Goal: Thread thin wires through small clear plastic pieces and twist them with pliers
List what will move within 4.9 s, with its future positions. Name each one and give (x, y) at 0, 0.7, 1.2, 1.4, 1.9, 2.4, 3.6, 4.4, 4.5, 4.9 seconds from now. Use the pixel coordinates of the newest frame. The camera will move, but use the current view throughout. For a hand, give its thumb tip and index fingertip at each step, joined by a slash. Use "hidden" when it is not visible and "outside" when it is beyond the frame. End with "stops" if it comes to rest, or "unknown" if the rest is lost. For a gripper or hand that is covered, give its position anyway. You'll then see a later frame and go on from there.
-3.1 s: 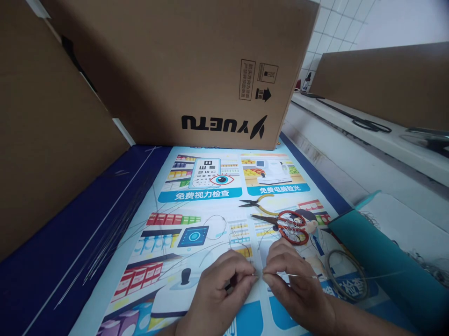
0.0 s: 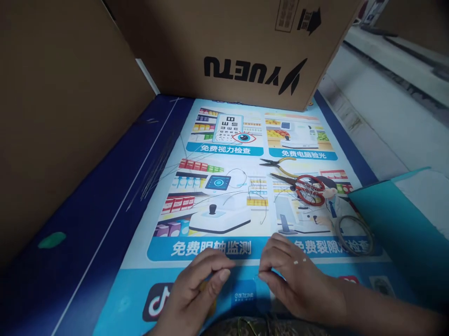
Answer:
thin wire with small clear plastic pieces: (299, 262) (290, 290) (287, 289) (288, 292) (287, 295) (288, 296) (286, 294) (249, 280) (248, 282) (247, 287)
left hand: (226, 273)/(236, 267) (209, 255)/(217, 263) (208, 251)/(216, 262) (208, 251)/(217, 262) (209, 250)/(216, 262) (209, 252)/(216, 261) (156, 234)/(165, 240) (171, 250)/(200, 252) stops
right hand: (263, 272)/(263, 278) (257, 276)/(256, 288) (253, 276)/(255, 286) (254, 277)/(255, 288) (255, 277)/(254, 287) (256, 279)/(253, 289) (255, 281)/(250, 288) (216, 278)/(217, 289) stops

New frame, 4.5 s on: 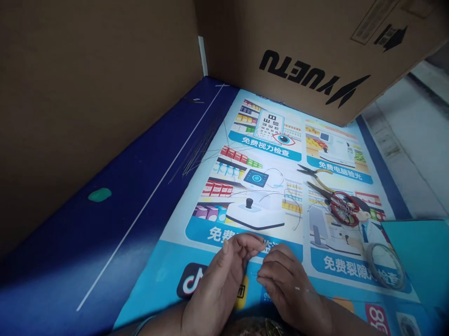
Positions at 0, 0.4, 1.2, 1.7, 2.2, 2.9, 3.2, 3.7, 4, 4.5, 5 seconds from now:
thin wire with small clear plastic pieces: (299, 289) (295, 294) (295, 295) (293, 305) (291, 311) (286, 316) (288, 313) (405, 301) outside outside (421, 262)
left hand: (228, 236)/(259, 245) (230, 237)/(258, 248) (231, 239)/(261, 249) (232, 240)/(260, 248) (232, 241)/(259, 249) (232, 240)/(259, 249) (232, 240)/(259, 248) (239, 245)/(266, 251) unknown
right hand: (263, 274)/(262, 286) (261, 273)/(260, 285) (260, 275)/(259, 285) (259, 276)/(258, 283) (260, 275)/(259, 287) (260, 274)/(254, 282) (262, 273)/(255, 282) (325, 250)/(324, 255) (436, 268)/(433, 269) (432, 272)/(426, 274) (378, 255)/(375, 261)

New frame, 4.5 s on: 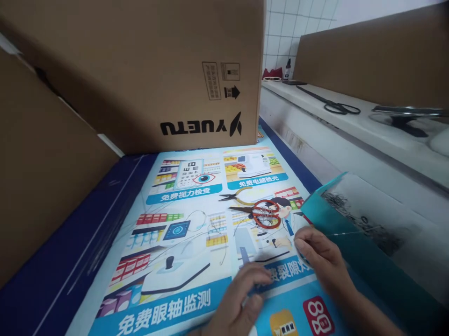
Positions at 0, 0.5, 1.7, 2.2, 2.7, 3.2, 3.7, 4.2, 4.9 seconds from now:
thin wire with small clear plastic pieces: (333, 235) (298, 236) (270, 229) (266, 245) (268, 244) (269, 243) (274, 237) (275, 236) (270, 234)
right hand: (300, 242)/(300, 245) (271, 249)/(272, 255) (254, 239)/(253, 238) (250, 244)/(248, 243) (252, 246)/(252, 242) (246, 242)/(248, 243) (251, 245)/(251, 245) (252, 238)/(252, 244) (246, 242)/(245, 248)

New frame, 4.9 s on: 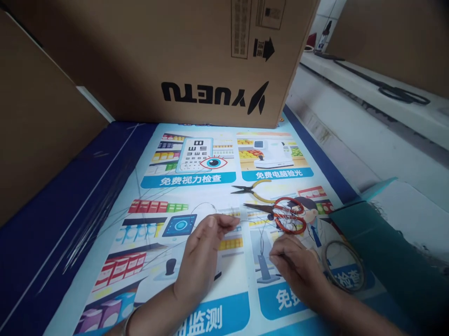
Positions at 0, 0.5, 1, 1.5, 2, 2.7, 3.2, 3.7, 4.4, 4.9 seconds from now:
thin wire with small clear plastic pieces: (309, 255) (290, 269) (288, 276) (285, 268) (248, 252) (246, 254) (246, 255) (245, 257) (247, 257) (272, 252)
left hand: (215, 220)/(233, 221) (213, 221)/(229, 222) (193, 212)/(211, 213) (178, 201)/(198, 203) (186, 202)/(206, 207) unknown
right hand: (274, 259)/(273, 266) (256, 277)/(256, 286) (257, 281)/(255, 293) (253, 270)/(254, 278) (222, 265)/(219, 274) (220, 265)/(218, 273) (221, 266)/(218, 274) (221, 268)/(217, 274) (222, 268)/(218, 276) (241, 242)/(244, 248)

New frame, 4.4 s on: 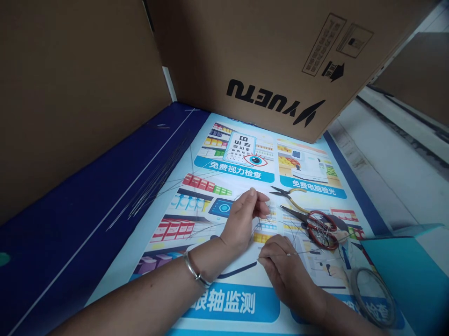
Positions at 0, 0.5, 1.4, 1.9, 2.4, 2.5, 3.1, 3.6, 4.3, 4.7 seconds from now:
thin wire with small clear plastic pieces: (290, 255) (327, 257) (345, 243) (348, 259) (353, 272) (352, 261) (343, 240) (342, 239) (358, 264) (354, 266)
left hand: (253, 191)/(268, 200) (279, 207)/(281, 219) (297, 235)/(293, 245) (301, 237)/(296, 248) (303, 239)/(295, 256) (302, 238)/(294, 254) (286, 222)/(284, 228) (289, 222)/(288, 226) (294, 231)/(297, 240) (290, 231)/(298, 240)
right hand: (264, 258)/(260, 265) (294, 239)/(293, 246) (309, 240)/(308, 243) (310, 246)/(309, 247) (313, 251)/(310, 256) (310, 248)/(309, 253) (317, 231)/(314, 239) (321, 232)/(316, 241) (314, 246)/(314, 249) (313, 246)/(313, 246)

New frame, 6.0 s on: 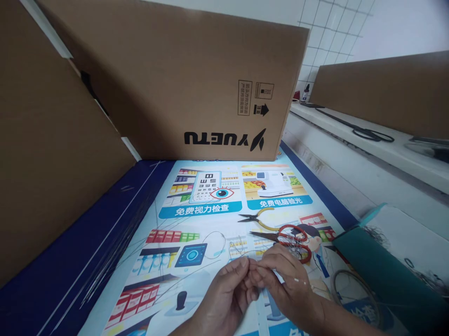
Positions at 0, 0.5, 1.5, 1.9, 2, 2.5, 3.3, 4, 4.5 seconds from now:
thin wire with small clear plastic pieces: (299, 281) (300, 282) (298, 289) (298, 289) (298, 290) (297, 301) (303, 282) (305, 283) (307, 297)
left hand: (249, 259)/(254, 266) (251, 261)/(255, 270) (247, 260)/(248, 280) (248, 259)/(248, 279) (248, 259)/(248, 280) (247, 258)/(249, 280) (250, 262)/(246, 286) (250, 265)/(241, 294) (250, 269)/(240, 297)
right hand: (264, 270)/(257, 271) (264, 269)/(259, 271) (262, 275)/(257, 279) (263, 274)/(258, 279) (263, 274)/(258, 279) (264, 277)/(256, 281) (264, 272)/(262, 280) (266, 277)/(262, 286) (264, 282)/(261, 291)

